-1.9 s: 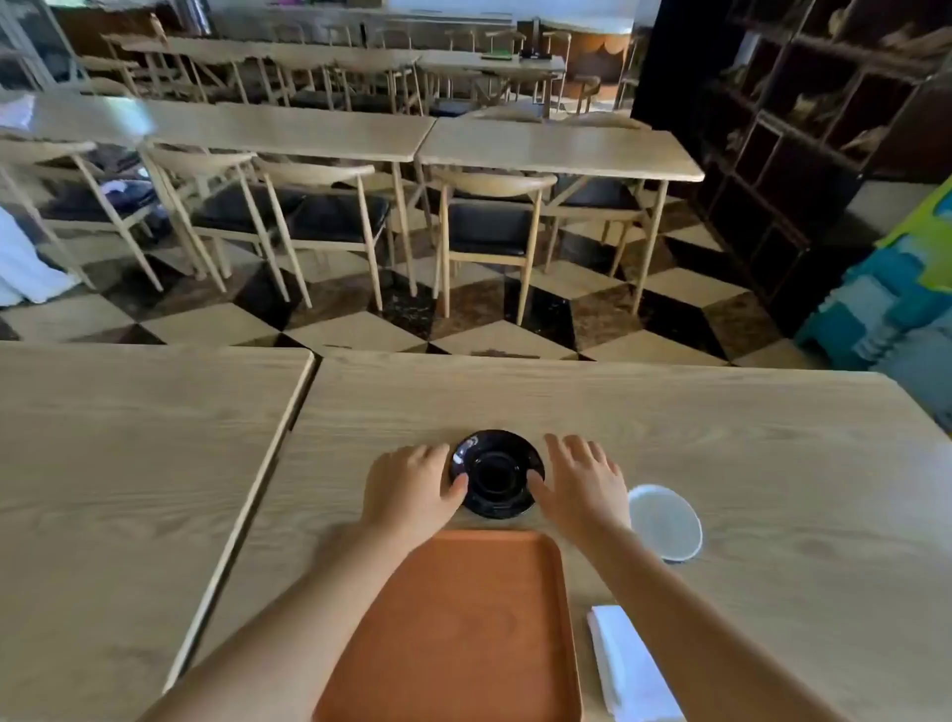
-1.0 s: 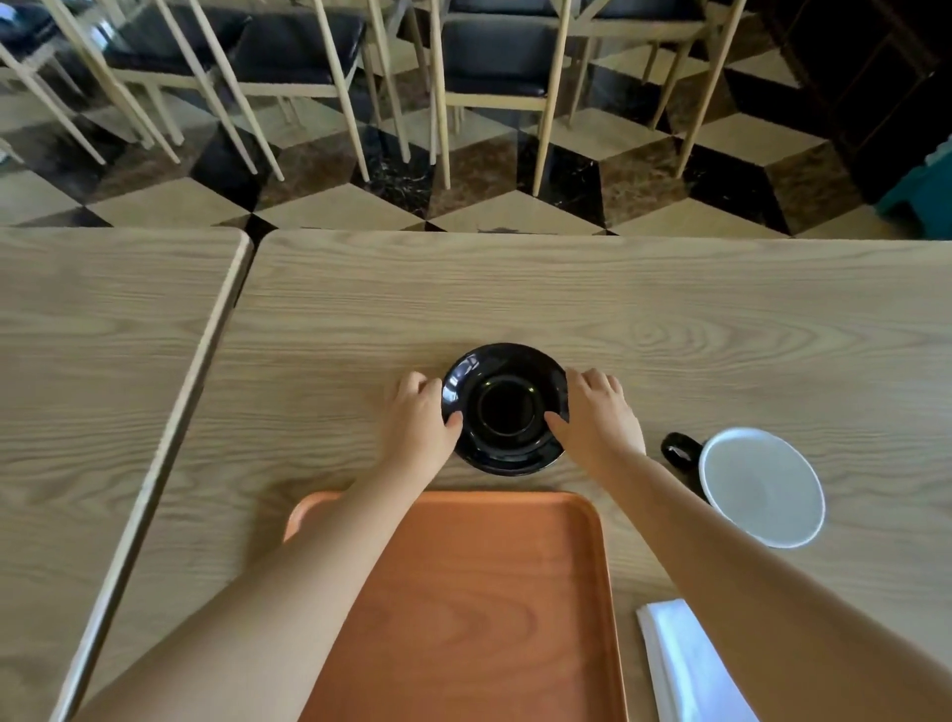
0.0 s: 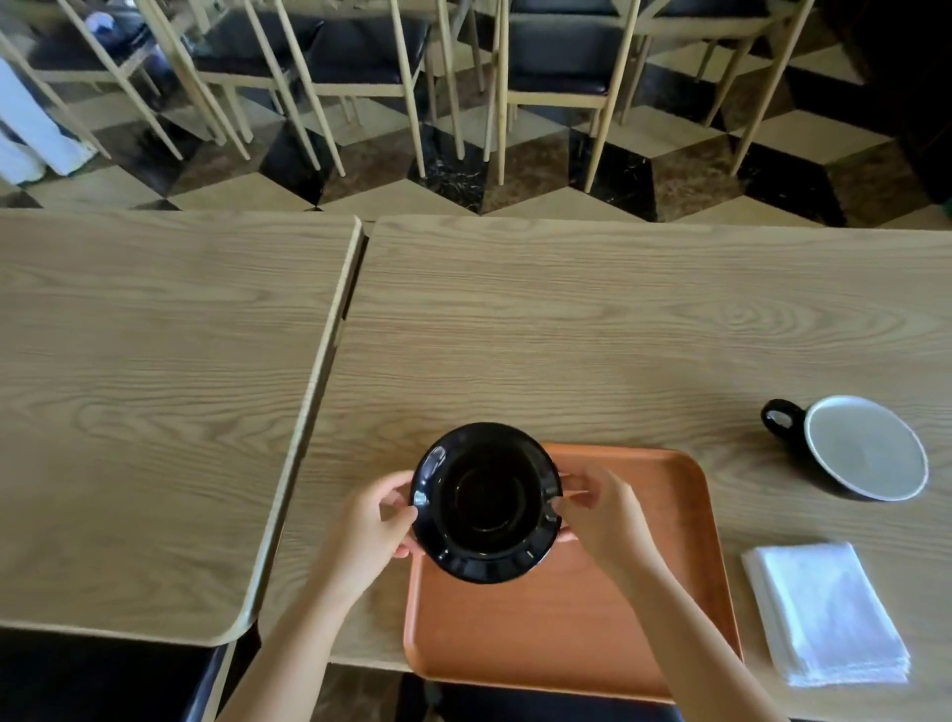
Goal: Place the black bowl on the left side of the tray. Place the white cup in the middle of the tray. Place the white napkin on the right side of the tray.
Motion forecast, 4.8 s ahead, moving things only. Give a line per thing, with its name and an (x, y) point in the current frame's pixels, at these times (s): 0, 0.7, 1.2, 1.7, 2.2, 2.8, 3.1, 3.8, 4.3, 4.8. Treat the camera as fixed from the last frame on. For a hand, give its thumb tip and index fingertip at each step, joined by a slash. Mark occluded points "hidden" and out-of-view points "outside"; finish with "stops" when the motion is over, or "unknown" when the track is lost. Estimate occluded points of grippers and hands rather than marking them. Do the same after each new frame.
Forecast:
white cup with black handle: (863, 448) (863, 448) (863, 448) (863, 448) (839, 446) (662, 483) stops
folded white napkin: (826, 613) (826, 613) (826, 613) (826, 613) (826, 613) (826, 613) (826, 613) (826, 613) (827, 614) (862, 620)
left hand: (410, 505)/(415, 467) (418, 515)/(419, 472) (607, 470)/(612, 447) (800, 479)/(822, 410) (777, 490)/(782, 437) (636, 550)/(614, 497) (638, 544)/(615, 493) (711, 575)/(692, 527) (786, 597)/(770, 590) (799, 606)/(800, 596)
right hand: (561, 508)/(545, 477) (561, 516)/(548, 486) (745, 496)/(738, 469) (859, 508)/(884, 453) (847, 513)/(865, 465) (698, 541)/(693, 478) (695, 537)/(710, 445) (787, 562)/(778, 515) (876, 612)/(873, 581) (909, 613)/(894, 599)

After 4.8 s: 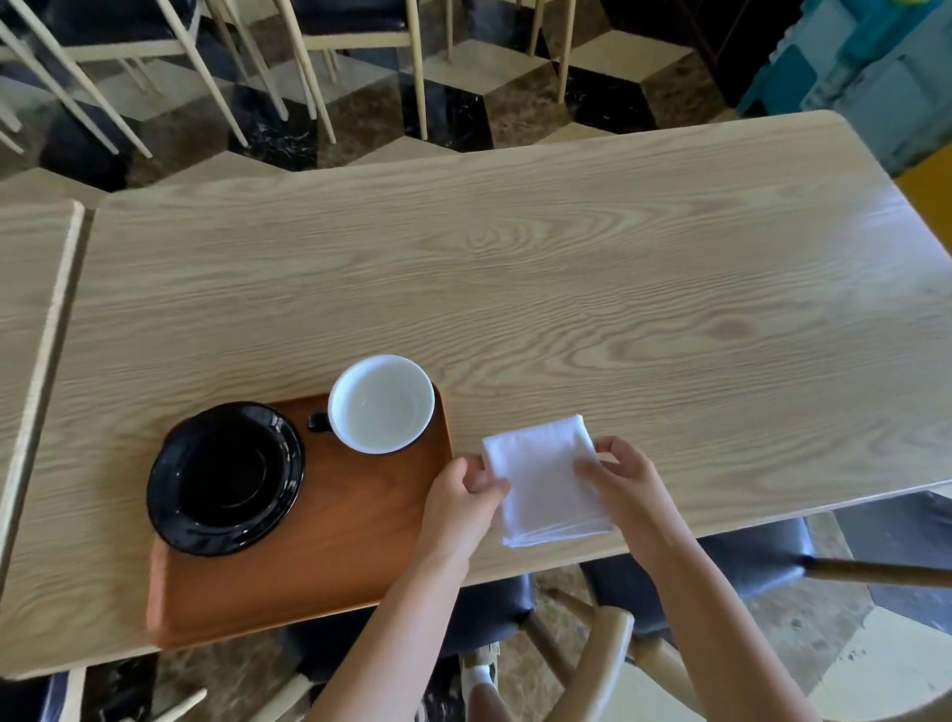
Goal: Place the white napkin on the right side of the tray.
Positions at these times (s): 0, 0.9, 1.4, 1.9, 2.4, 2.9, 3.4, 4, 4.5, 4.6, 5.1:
black bowl: (226, 478) (226, 478) (226, 478) (226, 478) (230, 475) (224, 504) (205, 511) stops
white cup with black handle: (381, 403) (381, 403) (381, 403) (381, 403) (381, 403) (381, 403) (381, 403) (383, 404) (365, 419) (362, 421) (357, 421)
folded white napkin: (546, 481) (392, 520) (388, 532) stops
left hand: (503, 483)/(501, 476) (356, 555)/(365, 517) (359, 569)/(372, 537) (378, 606)/(369, 535) (205, 590)/(220, 547) (197, 639)/(208, 577) (195, 628)/(206, 573) (342, 405)/(326, 406) (315, 418)/(317, 419) (311, 419)/(314, 421) (329, 539)/(333, 486)
right hand: (580, 464)/(572, 457) (437, 539)/(417, 490) (448, 556)/(434, 516) (442, 553)/(426, 517) (287, 557)/(287, 514) (294, 590)/(276, 545) (269, 578)/(275, 537) (426, 402)/(434, 383) (416, 414)/(409, 406) (414, 416)/(406, 411) (434, 503)/(441, 469)

